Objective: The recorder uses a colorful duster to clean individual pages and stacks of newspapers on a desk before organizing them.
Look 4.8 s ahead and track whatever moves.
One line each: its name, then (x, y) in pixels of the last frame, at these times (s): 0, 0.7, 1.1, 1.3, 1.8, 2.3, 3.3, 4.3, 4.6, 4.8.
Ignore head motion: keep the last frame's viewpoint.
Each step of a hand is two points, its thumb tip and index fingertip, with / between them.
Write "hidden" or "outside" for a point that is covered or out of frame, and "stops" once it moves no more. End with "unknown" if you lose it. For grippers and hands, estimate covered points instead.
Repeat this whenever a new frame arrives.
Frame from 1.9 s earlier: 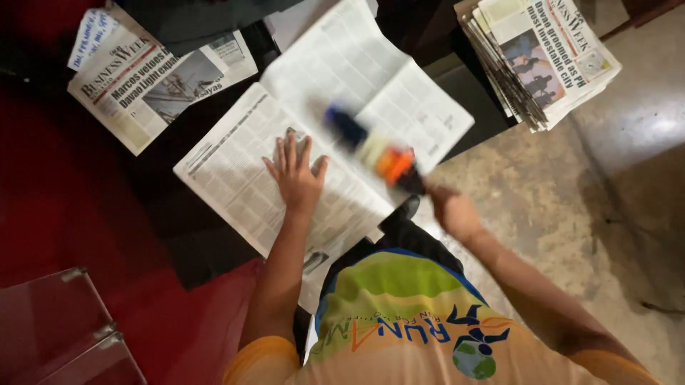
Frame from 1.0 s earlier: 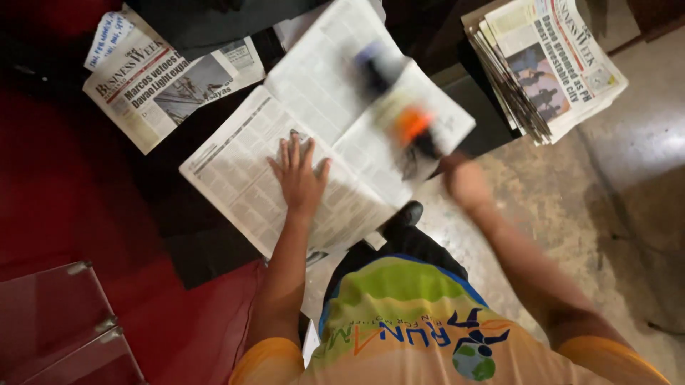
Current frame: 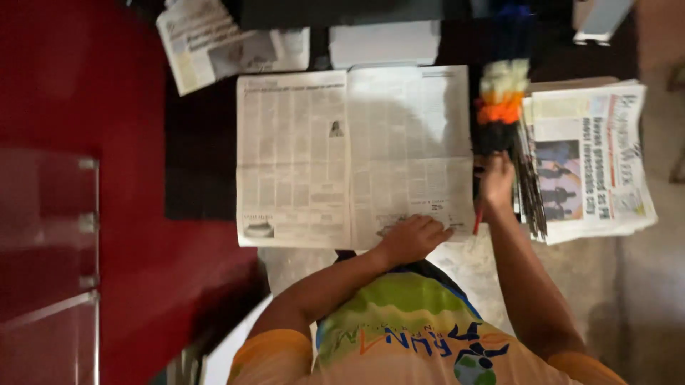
multicolored duster with red handle: (501, 96) (440, 98) (362, 106) (350, 107) (351, 110) (318, 112) (268, 87) (365, 108) (373, 116) (382, 124)
single BusinessWeek newspaper (NEA headline): (351, 158) (299, 161) (268, 160) (273, 168) (273, 167) (254, 174) (236, 166) (272, 172) (279, 169) (278, 166)
left hand: (435, 243)/(450, 230) (263, 237)/(257, 236) (222, 246)/(222, 241) (234, 237)/(231, 232) (232, 229)/(230, 227) (217, 246)/(211, 245) (202, 245)/(194, 250) (266, 218)/(242, 206) (324, 200)/(303, 176) (321, 197)/(300, 171)
right hand: (498, 155)/(493, 149) (447, 162)/(439, 152) (391, 163)/(392, 146) (381, 163)/(386, 155) (380, 163)/(386, 157) (346, 157)/(349, 147) (314, 112)/(315, 100) (389, 159)/(400, 156) (398, 171)/(409, 175) (404, 178)/(415, 183)

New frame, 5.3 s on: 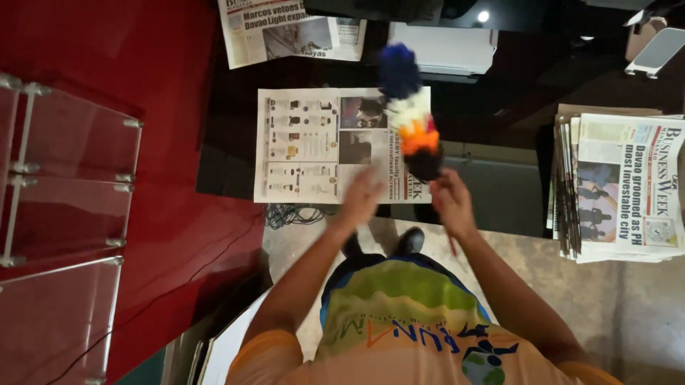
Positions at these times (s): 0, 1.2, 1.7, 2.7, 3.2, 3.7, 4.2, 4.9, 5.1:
multicolored duster with red handle: (413, 123) (360, 127) (257, 168) (365, 141) (410, 158) (248, 116) (392, 129) (462, 159) (376, 172)
single BusinessWeek newspaper (NEA headline): (342, 145) (342, 145) (346, 140) (349, 143) (348, 146) (356, 147) (354, 148) (337, 125) (343, 127)
left hand: (387, 184)/(380, 164) (367, 198)/(363, 185) (287, 224)/(290, 230) (341, 207)/(343, 189) (360, 212)/(372, 196) (264, 176)/(265, 176) (392, 207)/(400, 186) (350, 176)/(340, 146) (349, 180)/(343, 153)
right hand: (441, 188)/(438, 177) (404, 199)/(390, 183) (404, 189)/(400, 164) (406, 195)/(405, 169) (407, 200)/(407, 177) (408, 200)/(406, 174) (403, 188)/(404, 164) (474, 219)/(478, 192) (426, 222)/(420, 211)

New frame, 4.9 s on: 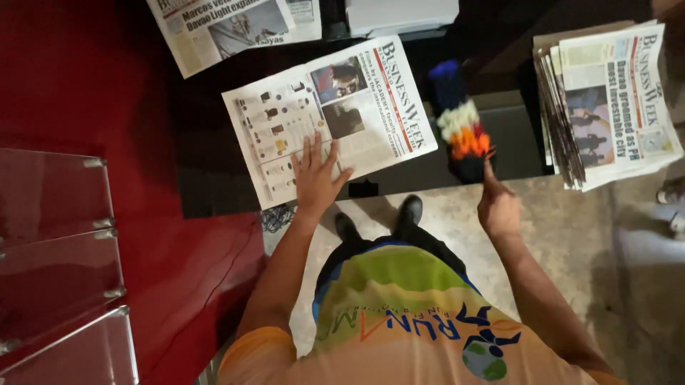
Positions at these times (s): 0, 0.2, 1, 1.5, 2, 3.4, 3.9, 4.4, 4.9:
multicolored duster with red handle: (463, 128) (378, 160) (456, 83) (345, 130) (309, 151) (375, 126) (414, 161) (409, 186) (464, 151)
single BusinessWeek newspaper (NEA headline): (329, 120) (335, 121) (345, 137) (345, 136) (353, 136) (359, 134) (357, 132) (356, 135) (353, 136)
left hand: (352, 169)/(336, 140) (352, 174)/(340, 147) (351, 187)/(344, 156) (362, 201)/(371, 183) (365, 202)/(373, 180) (366, 203)/(375, 182) (370, 203)/(378, 179) (376, 202)/(374, 180) (376, 200)/(372, 179)
right hand: (487, 187)/(486, 159) (440, 200)/(433, 191) (466, 141)/(474, 118) (416, 151)/(395, 136) (373, 148)/(349, 138) (441, 160)/(438, 148) (467, 187)/(469, 183) (455, 229)/(446, 213) (483, 210)/(480, 190)

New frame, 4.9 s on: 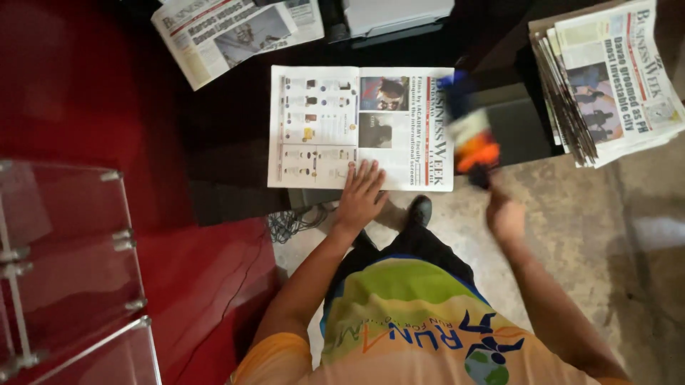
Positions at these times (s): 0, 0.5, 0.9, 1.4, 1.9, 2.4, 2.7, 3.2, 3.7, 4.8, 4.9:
multicolored duster with red handle: (471, 136) (470, 112) (507, 87) (358, 130) (299, 133) (285, 93) (289, 106) (411, 82) (455, 90) (444, 73) (444, 73)
single BusinessWeek newspaper (NEA headline): (361, 128) (364, 127) (366, 133) (330, 156) (324, 148) (331, 153) (333, 155) (353, 135) (346, 143) (347, 123) (342, 124)
left hand: (387, 190)/(382, 170) (382, 187)/(380, 182) (344, 191)/(346, 186) (268, 210)/(262, 203) (281, 210)/(260, 189) (279, 214)/(261, 191) (279, 214)/(259, 191) (297, 199)/(298, 175) (305, 171)/(304, 161) (314, 176)/(308, 171) (311, 177)/(307, 173)
right hand: (494, 194)/(489, 174) (489, 174)/(493, 153) (509, 155)/(520, 132) (417, 167)/(405, 153) (361, 138)/(333, 126) (347, 108)/(329, 92) (347, 113)/(325, 101) (449, 128)/(446, 107) (481, 137)/(486, 122) (401, 128)/(413, 97) (392, 122)/(408, 88)

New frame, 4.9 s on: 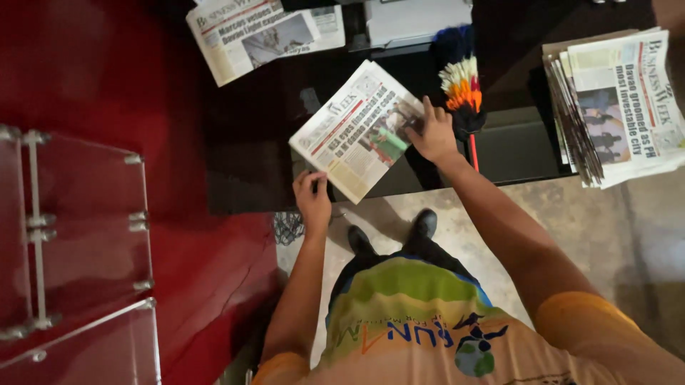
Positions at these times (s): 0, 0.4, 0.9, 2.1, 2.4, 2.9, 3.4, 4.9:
single BusinessWeek newspaper (NEA headline): (359, 130) (357, 137) (315, 154) (444, 143) (440, 129) stops
stack of folded newspapers (Davao headline): (619, 107) (619, 107) (619, 107) (599, 120) (627, 117) (616, 110) (625, 113) outside
left hand: (325, 180)/(321, 176) (346, 201)/(347, 209) (341, 192)/(352, 199) (489, 151)/(473, 113) (574, 140)/(547, 119) (591, 105)/(572, 106) (590, 111)/(557, 93) (623, 101)/(620, 60)
right hand: (408, 131)/(426, 98) (407, 133)/(424, 103) (447, 178)/(446, 171) (631, 95)/(647, 80) (640, 104)/(666, 96) (643, 106)/(670, 103) (650, 114)/(648, 110) outside

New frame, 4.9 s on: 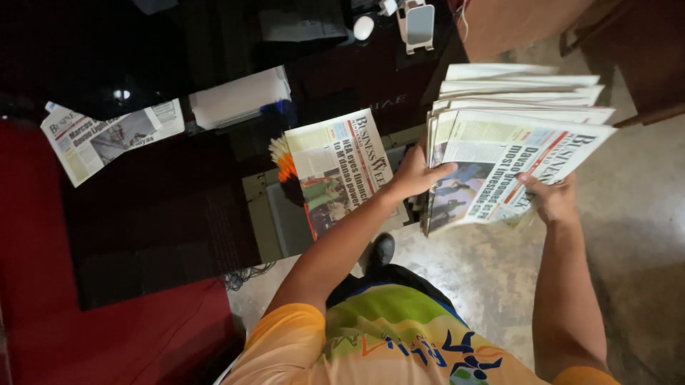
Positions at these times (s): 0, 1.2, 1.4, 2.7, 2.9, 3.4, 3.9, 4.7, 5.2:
stack of folded newspapers (Davao headline): (508, 155) (423, 169) (459, 160) (481, 148) (485, 135) (488, 136) (450, 176) (452, 165) (452, 165)
left hand: (453, 167)/(444, 127) (389, 170)/(370, 145) (415, 169)/(395, 131) (416, 174)/(391, 126) (425, 157)/(408, 133) (424, 169)/(399, 145) (426, 191)/(396, 167) (163, 203)/(153, 190) (148, 156)/(142, 132)
right hand: (520, 176)/(535, 150) (447, 173)/(449, 159) (483, 166)/(487, 149) (493, 149)/(520, 122) (501, 144)/(538, 124) (485, 157)/(515, 136) (476, 171)/(505, 161) (284, 234)/(277, 208) (270, 217)/(272, 194)

